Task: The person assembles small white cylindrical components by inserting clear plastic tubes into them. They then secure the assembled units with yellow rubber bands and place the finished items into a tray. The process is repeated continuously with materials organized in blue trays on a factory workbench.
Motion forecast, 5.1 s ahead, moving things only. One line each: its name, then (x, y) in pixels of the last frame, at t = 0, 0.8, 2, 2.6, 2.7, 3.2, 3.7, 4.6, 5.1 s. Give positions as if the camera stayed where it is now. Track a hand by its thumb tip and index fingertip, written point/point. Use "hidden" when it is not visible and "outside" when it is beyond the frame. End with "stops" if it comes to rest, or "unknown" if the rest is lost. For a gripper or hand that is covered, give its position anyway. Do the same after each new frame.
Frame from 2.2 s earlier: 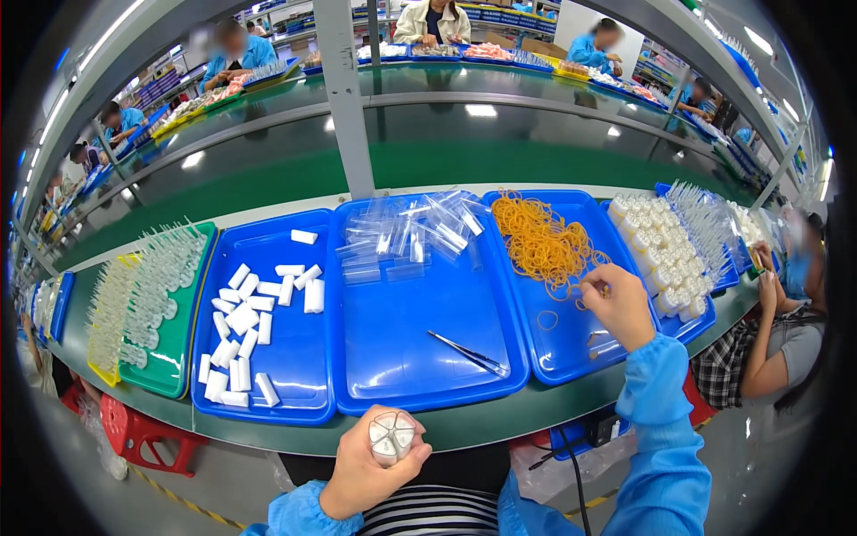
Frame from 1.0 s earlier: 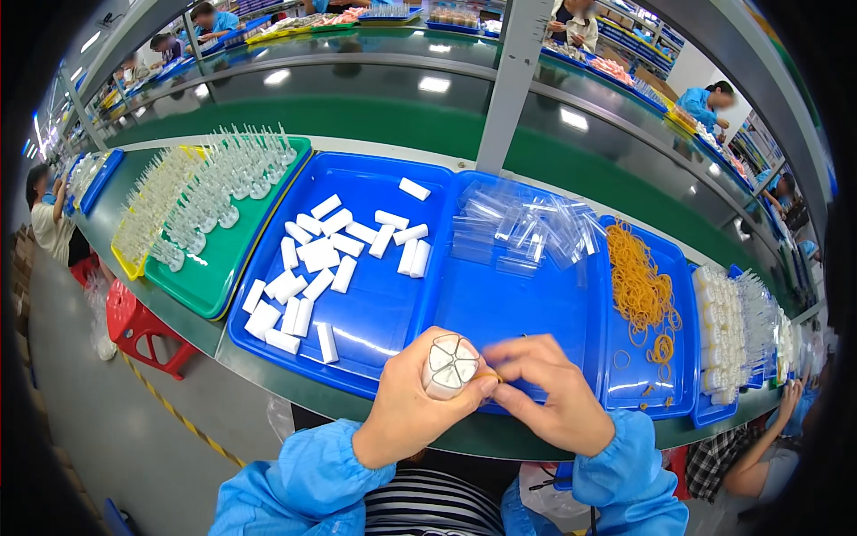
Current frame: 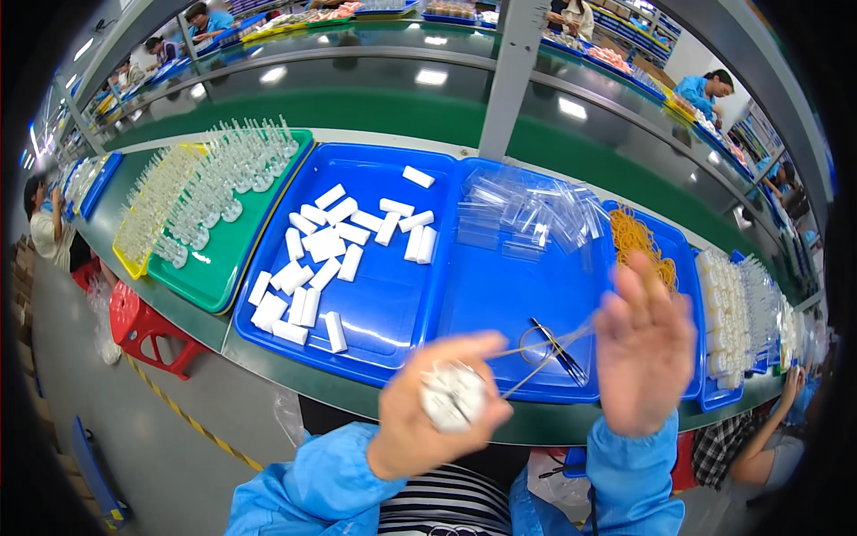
white cylindrical assembly: (453, 397) (456, 404) (484, 401) (498, 421) (495, 420) (503, 402) (505, 422) (497, 412) (505, 419)
yellow rubber band: (536, 359) (481, 468) (483, 406) (496, 417) (493, 416) (500, 406) (503, 421) (495, 411) (502, 427)
left hand: (504, 407)/(484, 337) (480, 407)/(489, 398) (507, 436)/(489, 347) (480, 462)/(475, 387) (482, 462)/(467, 382) (494, 451)/(467, 354) (487, 420)/(502, 391) (493, 429)/(491, 375) (498, 444)/(500, 384)
right hand: (669, 320)/(631, 272) (514, 526)/(490, 504) (489, 439)/(499, 373) (500, 453)/(512, 380) (501, 461)/(511, 382) (513, 435)/(516, 376) (503, 449)/(525, 392) (504, 437)/(520, 380) (501, 446)/(510, 379)

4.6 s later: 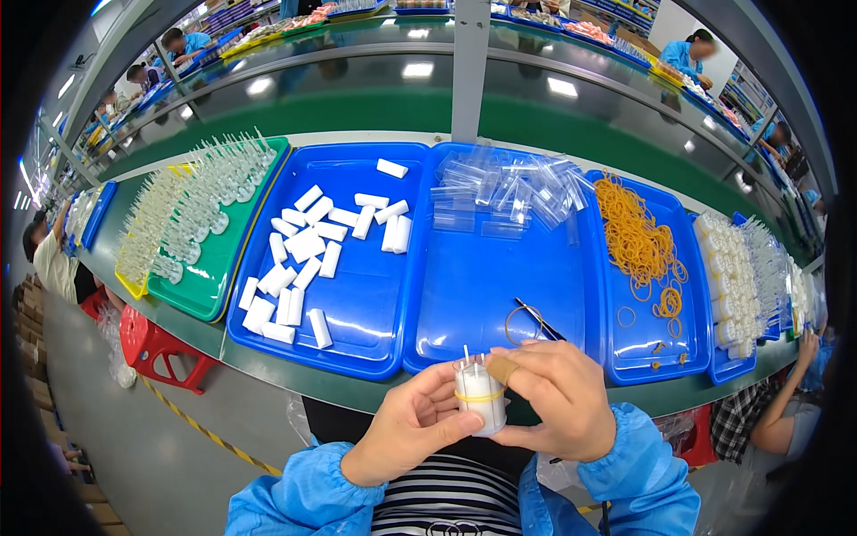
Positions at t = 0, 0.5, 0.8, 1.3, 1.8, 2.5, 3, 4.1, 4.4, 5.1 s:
white cylindrical assembly: (479, 398) (489, 405) (489, 409) (517, 399) (745, 367) (741, 351) (753, 364) (743, 353) (743, 353) (750, 351)
yellow rubber band: (479, 397) (489, 414) (488, 411) hidden hidden hidden hidden hidden hidden hidden
banded white cylindrical assembly: hidden hidden hidden (759, 350) (759, 350) (759, 350) (759, 350) (759, 350) (745, 356) (728, 354)
left hand: (477, 415)/(477, 361) (485, 431)/(486, 369) (483, 424)/(496, 377) (499, 428)/(486, 348) (472, 393)/(479, 355) (468, 388)/(478, 359) (461, 384)/(471, 354) (467, 391)/(477, 364) (467, 392)/(479, 367) unknown
right hand: (493, 424)/(497, 363) (492, 434)/(488, 363) (488, 435)/(490, 348) (520, 431)/(523, 340) (748, 368)/(767, 368) (735, 351)/(754, 349) (754, 357)/(765, 363) (729, 357)/(745, 356) (719, 354)/(737, 351) (746, 354)/(762, 353)

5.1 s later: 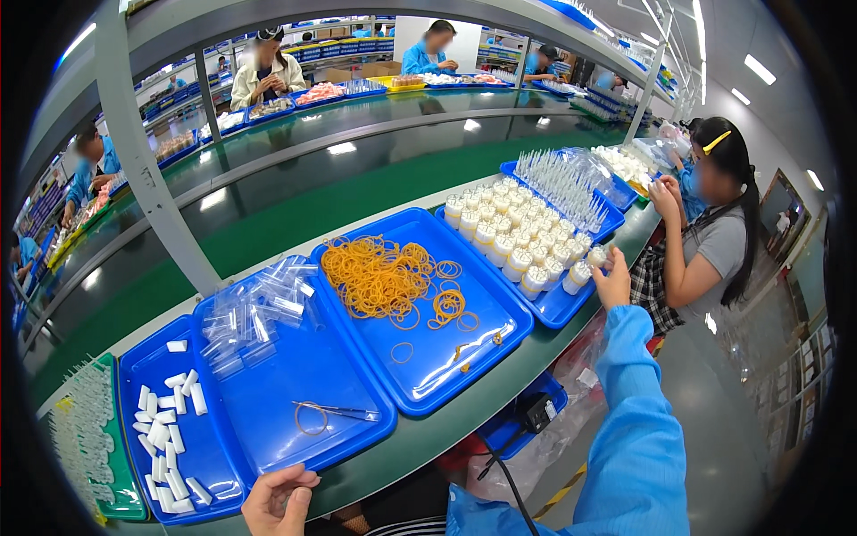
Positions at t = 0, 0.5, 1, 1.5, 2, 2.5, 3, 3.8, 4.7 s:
banded white cylindrical assembly: (577, 277) (596, 264) hidden hidden hidden hidden hidden hidden hidden
clear pronged plastic holder: hidden hidden hidden hidden hidden (102, 437) (214, 498) (244, 509) (221, 513)
white wedge-shaped piece: hidden hidden hidden hidden (199, 401) (182, 402) (212, 460) (237, 506) (224, 504)
white wedge-shaped piece: hidden hidden hidden hidden (186, 431) (186, 431) (186, 431) (186, 431) (169, 446)
right hand: (595, 263)/(612, 247) (584, 278)/(610, 266) (461, 326)/(461, 304) (189, 367)/(174, 338) (185, 373)/(182, 363) (188, 399)/(177, 391) (212, 455)/(199, 437) (242, 492)/(218, 476) (177, 453)/(164, 435)

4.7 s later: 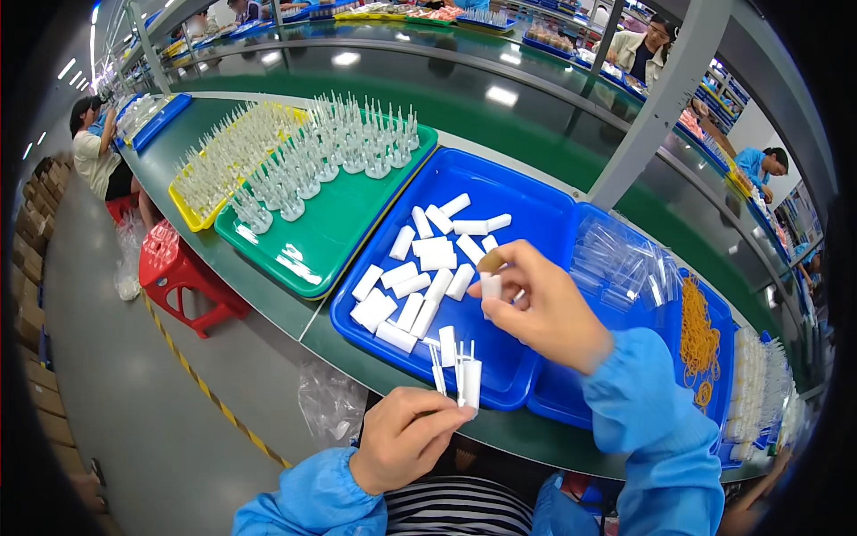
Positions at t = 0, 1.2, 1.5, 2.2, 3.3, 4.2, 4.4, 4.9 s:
clear pronged plastic holder: (453, 386) (475, 401) (450, 400) (437, 379) (464, 399) (432, 364) (441, 373) (465, 393)
white wedge-shaped piece: (491, 291) (509, 404) hidden hidden hidden hidden hidden hidden
white wedge-shaped piece: (519, 319) (519, 319) (519, 319) (482, 333) (497, 395) hidden hidden hidden
white wedge-shaped piece: (459, 281) (459, 281) (459, 281) (459, 281) (459, 281) (480, 290) (484, 292) (477, 397)
left hand: (449, 420)/(467, 412) (470, 443)/(495, 430) (453, 419)/(451, 412) (430, 415)/(448, 403) (445, 436)/(447, 426) (417, 399)/(433, 389) (425, 412)/(447, 401) (451, 422)/(452, 414)
right hand: (486, 302)/(485, 271) (508, 386)/(501, 362) (462, 404)/(455, 370) (484, 340)/(482, 321) (485, 427)/(491, 388) (469, 296)/(464, 286) (480, 297)/(478, 273) (482, 409)/(478, 373)

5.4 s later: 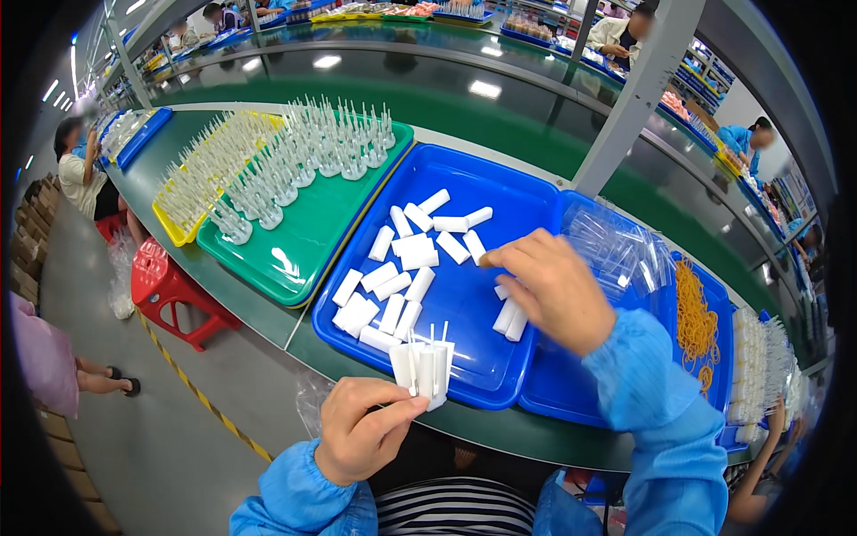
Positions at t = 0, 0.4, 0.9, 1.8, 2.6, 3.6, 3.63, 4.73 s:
clear pronged plastic holder: (423, 375) (435, 373) (468, 402) (436, 390) (487, 402) (526, 398) (531, 395) (580, 409)
white wedge-shaped piece: (503, 291) (501, 315) (498, 346) hidden hidden hidden hidden hidden
white wedge-shaped piece: (506, 318) (506, 318) (490, 318) (466, 319) (511, 340) (533, 400) (534, 403) hidden
left hand: (411, 407)/(421, 400) (423, 410)/(447, 396) (449, 444)/(487, 438) (427, 432)/(455, 417) (469, 449)/(505, 436) (494, 422)/(516, 409) (500, 426)/(521, 406) (569, 430)/(579, 402)
right hand: (504, 284)/(492, 264) (502, 278)/(494, 263) (506, 329)/(495, 303) (476, 325)/(472, 311) (520, 338)/(512, 312) (546, 411)/(550, 382) (550, 412)/(557, 382) (630, 292)/(635, 265)

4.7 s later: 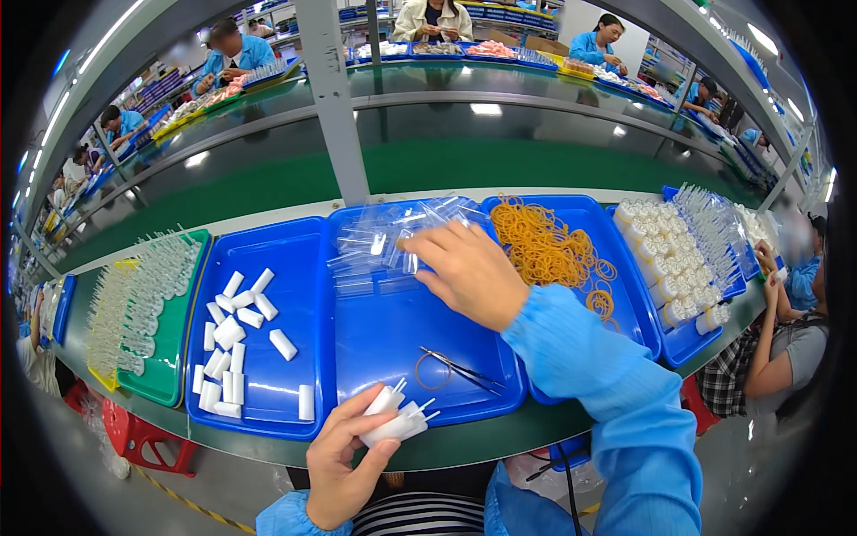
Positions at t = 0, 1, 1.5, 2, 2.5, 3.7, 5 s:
clear pronged plastic holder: (395, 418) (359, 414) (358, 423) (356, 429) (354, 434) (352, 424) (357, 415)
clear plastic tube: hidden hidden (429, 323) (374, 384) (383, 409) (385, 419) (381, 408)
pile of clear plastic tubes: (399, 241) (384, 285) stops
left hand: (394, 441)/(388, 413) (362, 437)/(354, 408) (361, 445)/(353, 413) unknown
right hand: (424, 276)/(413, 248) (428, 270)/(426, 240) (438, 347)/(424, 318) (379, 390)/(375, 347) (364, 404)/(397, 379) (367, 419)/(400, 394) (373, 398)/(400, 375)

